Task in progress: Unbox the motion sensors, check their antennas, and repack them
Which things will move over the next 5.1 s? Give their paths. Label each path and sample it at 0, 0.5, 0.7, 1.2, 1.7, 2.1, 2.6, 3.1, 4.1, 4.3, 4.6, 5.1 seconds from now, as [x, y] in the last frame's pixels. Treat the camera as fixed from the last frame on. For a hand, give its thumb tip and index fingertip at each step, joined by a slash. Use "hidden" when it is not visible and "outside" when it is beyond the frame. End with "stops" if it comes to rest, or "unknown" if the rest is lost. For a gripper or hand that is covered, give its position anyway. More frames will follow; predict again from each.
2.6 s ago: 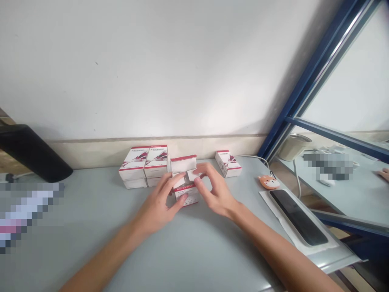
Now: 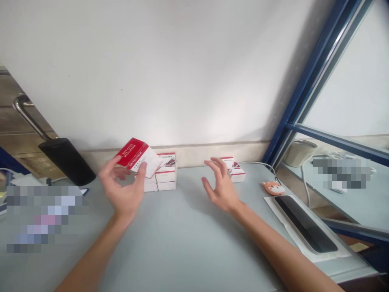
white and red product box: [139, 157] [149, 153] [141, 160] [146, 155] [148, 157] [152, 157] [148, 161] stops
white and red product box: [233, 169] [230, 167] [230, 167] [230, 166] [228, 166] [220, 166] [188, 191] [201, 193] [188, 192] [187, 192] [186, 190] [186, 187]
left hand: [145, 167]/[119, 156] [156, 157]/[159, 147] [164, 153]/[163, 150] [154, 155]/[146, 152] [154, 158]/[149, 152] [152, 161]/[149, 150] [186, 196]/[176, 176] [182, 207]/[189, 189] [178, 202]/[186, 200] [180, 200]/[181, 209] [179, 200]/[185, 203] [176, 199]/[186, 199]
right hand: [206, 179]/[205, 162] [233, 166]/[233, 158] [229, 166]/[234, 160] [228, 173]/[230, 164] [228, 174]/[229, 165] [226, 163]/[223, 162] [201, 179]/[198, 170] [212, 170]/[208, 183] [208, 190]/[199, 189] [201, 189]/[195, 185] [201, 188]/[198, 183] [210, 185]/[208, 182]

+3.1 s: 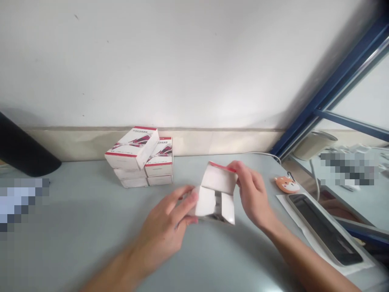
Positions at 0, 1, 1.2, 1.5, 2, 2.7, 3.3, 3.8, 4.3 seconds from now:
white and red product box: [214, 201] [196, 201] [192, 198] [190, 194] [191, 189] [190, 193] [191, 190] [190, 192] [198, 205]
white mounting bracket plate: hidden [200, 200] [197, 197] [198, 192] hidden hidden hidden hidden hidden
small white bracket swivel joint: hidden hidden hidden hidden hidden [206, 189] [217, 173] hidden hidden
left hand: [182, 212]/[196, 195] [177, 210]/[192, 212] [180, 205]/[182, 222] [178, 204]/[188, 213] [173, 203]/[189, 207] [179, 204]/[197, 209] [174, 204]/[194, 206] [174, 206]/[201, 210] [183, 215]/[209, 220]
right hand: [228, 167]/[220, 184] [221, 195]/[211, 195] [211, 193]/[203, 188] [210, 190]/[207, 185] [214, 181]/[211, 176] [216, 191]/[204, 187] [222, 172]/[221, 173] [216, 187]/[211, 184] [204, 192]/[201, 187]

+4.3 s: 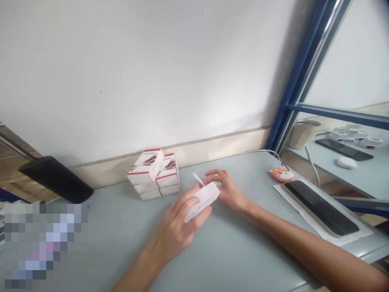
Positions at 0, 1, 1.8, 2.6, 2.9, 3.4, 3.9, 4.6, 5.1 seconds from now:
white and red product box: [200, 200] [218, 153] [206, 163] stops
white motion sensor: hidden [252, 146] [195, 201] [194, 205] [198, 207] [199, 211] [204, 217] stops
clear plastic bag: hidden [254, 146] [197, 196] [238, 165] stops
left hand: [190, 210]/[209, 210] [208, 162]/[216, 151] [188, 195]/[197, 192] [185, 198]/[198, 193] [188, 201]/[200, 192] [190, 202]/[204, 196] [193, 204]/[207, 205] [192, 207]/[207, 203] [193, 207]/[205, 205]
right hand: [206, 192]/[204, 189] [265, 141]/[263, 142] [206, 181]/[205, 183] [244, 149]/[243, 149] [215, 172]/[210, 174] [214, 168]/[214, 178] [247, 143]/[247, 147] [253, 139]/[258, 152] [256, 141]/[261, 154]

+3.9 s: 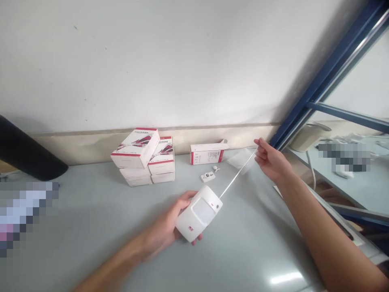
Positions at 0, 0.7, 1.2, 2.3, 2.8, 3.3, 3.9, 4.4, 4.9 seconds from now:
white motion sensor: [199, 213] [197, 210] [198, 213] [189, 203] [190, 203] [189, 204] [191, 203] [189, 201] [183, 197]
clear plastic bag: [242, 159] [242, 159] [242, 159] [242, 159] [243, 156] [202, 174] [206, 168] [202, 167] [194, 167]
left hand: [190, 199]/[205, 201] [189, 202]/[206, 199] [191, 202]/[204, 201] [180, 194]/[194, 197] [182, 194]/[196, 198] [178, 202]/[193, 192] [186, 201]/[191, 188] [184, 199]/[189, 190] [175, 192]/[185, 186]
right hand: [258, 138]/[254, 143] [267, 134]/[267, 150] [268, 138]/[269, 153] [236, 164]/[237, 156] [246, 163]/[246, 166] [212, 187]/[210, 189] [212, 188]/[211, 189] [208, 197]/[202, 197] [205, 200]/[200, 201]

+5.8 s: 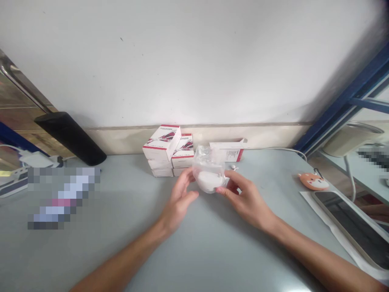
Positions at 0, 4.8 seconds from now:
white motion sensor: [210, 179] [211, 189]
clear plastic bag: [209, 168] [211, 191]
left hand: [201, 190]/[203, 171] [214, 206]/[200, 167]

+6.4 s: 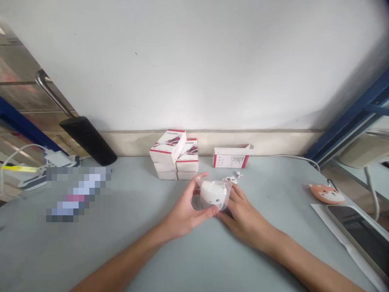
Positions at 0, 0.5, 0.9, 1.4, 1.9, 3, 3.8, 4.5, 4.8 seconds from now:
white motion sensor: [213, 194] [207, 190] [212, 186] [207, 183] [209, 186] [221, 196] [218, 188] [214, 198] [281, 147]
clear plastic bag: [215, 195] [211, 192] [215, 186] [217, 182] [215, 186] [222, 195] [219, 188] [214, 196] [281, 147]
left hand: [217, 209]/[207, 176] [200, 179]/[203, 175] [203, 185]/[200, 175] [200, 183]/[195, 175] [203, 187]/[195, 175] [210, 188]/[213, 193] [196, 176]/[209, 196] [199, 165]/[208, 179] [244, 162]/[242, 149]
right hand: [216, 212]/[208, 199] [232, 185]/[237, 200] [235, 181]/[232, 177] [240, 178]/[245, 189] [235, 181]/[232, 169] [237, 178]/[239, 189] [241, 176]/[244, 189] [220, 236]/[216, 171] [271, 153]/[293, 137]

